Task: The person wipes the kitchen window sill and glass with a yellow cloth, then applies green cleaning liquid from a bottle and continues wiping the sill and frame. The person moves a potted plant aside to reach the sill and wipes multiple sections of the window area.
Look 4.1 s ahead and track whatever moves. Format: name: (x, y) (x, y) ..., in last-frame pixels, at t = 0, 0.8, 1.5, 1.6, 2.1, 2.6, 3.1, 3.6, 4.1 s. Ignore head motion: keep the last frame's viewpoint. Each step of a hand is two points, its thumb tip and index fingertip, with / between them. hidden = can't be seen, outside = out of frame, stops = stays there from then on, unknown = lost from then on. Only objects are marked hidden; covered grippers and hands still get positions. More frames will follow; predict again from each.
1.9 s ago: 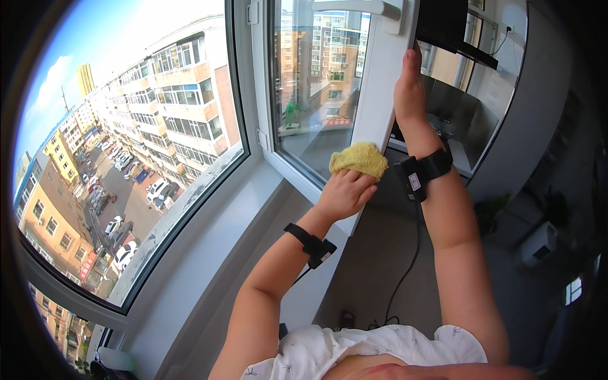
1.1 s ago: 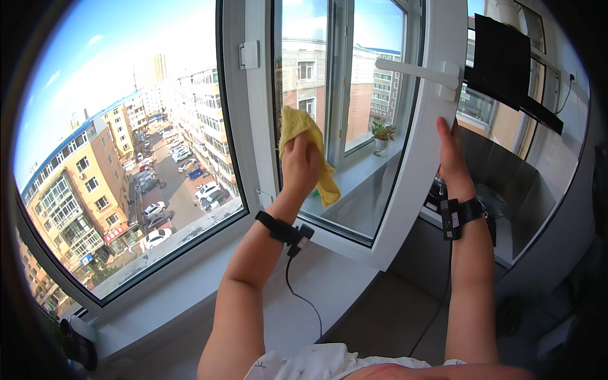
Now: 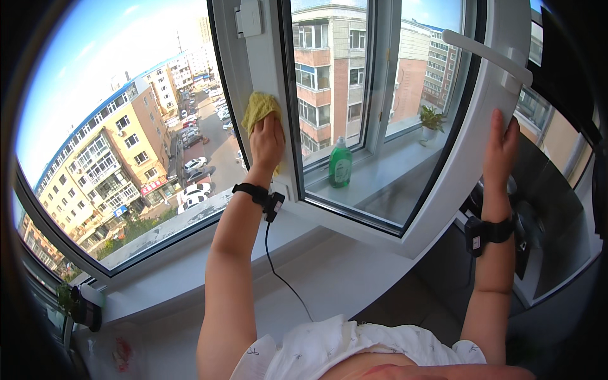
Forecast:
yellow cloth: (262, 111) (251, 170) (271, 142) (280, 182) (289, 60) (274, 164) (273, 99) (306, 207) (301, 205)
white-framed window sash: (385, 104) (380, 120) (381, 118) (382, 117) (382, 113) (380, 118) (384, 125) (383, 134) (384, 142)
left hand: (277, 120)/(273, 107) (263, 178)/(260, 164) (288, 149)/(268, 136) (295, 187)/(280, 172) (284, 42)/(264, 24) (293, 173)/(277, 158) (278, 83)/(260, 67) (323, 210)/(307, 200) (310, 203)/(293, 199)
right hand: (497, 111)/(498, 108) (491, 110)/(493, 107) (490, 110)/(490, 108) (492, 110)/(491, 108) (504, 122)/(505, 111) (501, 120)/(504, 107) (501, 113)/(501, 109) (497, 112)/(497, 104) (494, 110)/(493, 104)

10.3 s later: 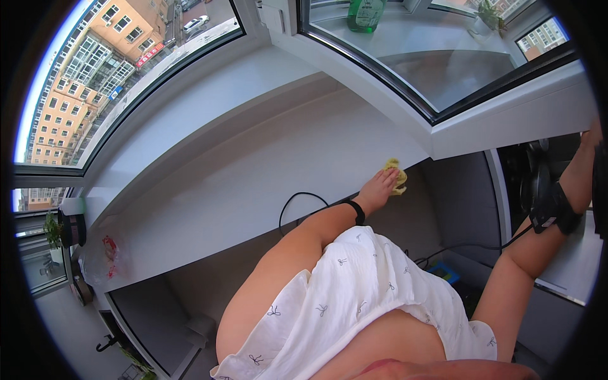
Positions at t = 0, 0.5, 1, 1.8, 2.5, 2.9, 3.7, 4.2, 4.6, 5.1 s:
yellow cloth: (396, 176) (182, 236) (297, 136) (358, 99) (419, 149) hidden hidden hidden hidden hidden
white-framed window sash: hidden hidden hidden (466, 10) outside hidden hidden hidden hidden hidden
left hand: (386, 188)/(393, 174) (192, 231)/(182, 230) (285, 129)/(288, 128) (352, 90)/(370, 86) (408, 154)/(419, 145) unknown

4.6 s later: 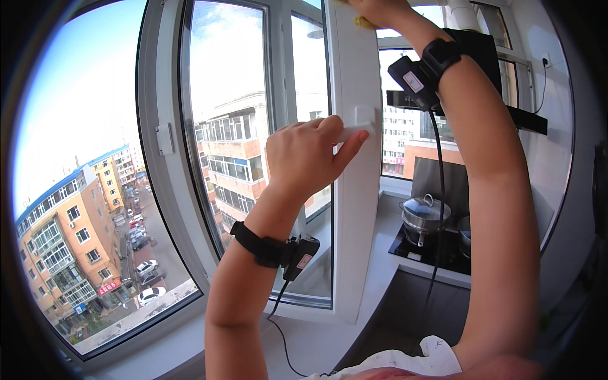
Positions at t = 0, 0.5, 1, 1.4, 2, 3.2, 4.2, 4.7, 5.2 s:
yellow cloth: (361, 19) (379, 185) (372, 143) (355, 309) (284, 180) hidden (62, 173) (136, 274) (177, 258)
white-framed window sash: (258, 133) (277, 133) (298, 146) (298, 189) (237, 238) (99, 199) (94, 234) (94, 255) (100, 261)
left hand: (361, 135)/(327, 146) (361, 133)/(326, 146) (350, 131)/(317, 142) (270, 120)/(263, 142) (103, 234)/(86, 183) unknown
right hand: (339, 1)/outside (371, 203)/(363, 187) (365, 179)/(359, 155) (343, 334)/(338, 312) (226, 36)/outside unknown

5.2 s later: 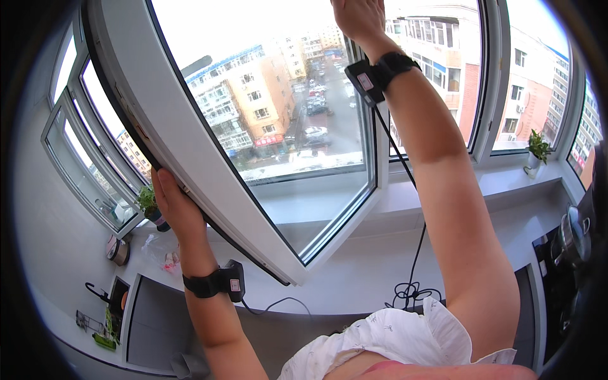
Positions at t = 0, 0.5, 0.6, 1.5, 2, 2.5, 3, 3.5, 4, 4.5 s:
yellow cloth: (359, 123) (392, 125) (396, 41) (383, 180) (371, 217) (351, 256) (361, 209) (377, 194) (255, 246) (271, 265)
white-framed window sash: (271, 104) (273, 112) (273, 111) (278, 125) (290, 145) (299, 165) (296, 169) (296, 187) (312, 176) (280, 176)
left hand: (159, 170)/(165, 158) (154, 170)/(163, 160) (153, 172)/(162, 162) (152, 169)/(166, 161) (153, 166)/(169, 158) (161, 162)/(175, 157) (165, 160)/(171, 147) (168, 151)/(184, 138) (178, 143)/(187, 138) (175, 144)/(182, 136)
right hand: outside (371, 136)/(374, 124) (370, 40)/(376, 37) (376, 176)/(377, 176) (366, 219)/(356, 213) (359, 240)/(345, 243) (351, 220)/(354, 215) (373, 203)/(373, 198) (254, 218)/(240, 211) (288, 268)/(274, 264)

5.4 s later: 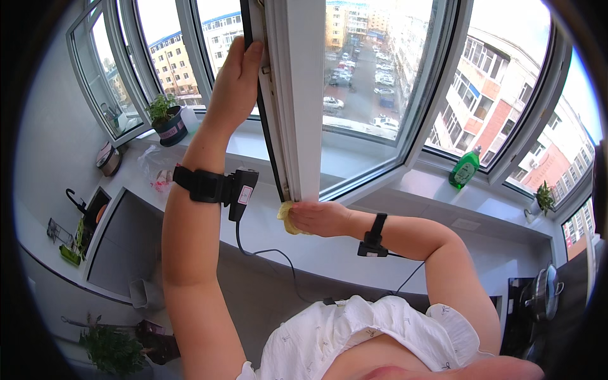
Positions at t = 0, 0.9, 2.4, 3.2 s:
yellow cloth: (289, 218) (236, 57) outside (304, 78)
white-framed window sash: (361, 81) (361, 34) (347, 54) (350, 56)
left hand: (256, 44)/(258, 45) (233, 75)/(251, 60) (254, 84)/(255, 80) (248, 83)/(247, 88)
right hand: (305, 217)/(294, 213) (271, 55)/(254, 33) outside (298, 92)/(286, 53)

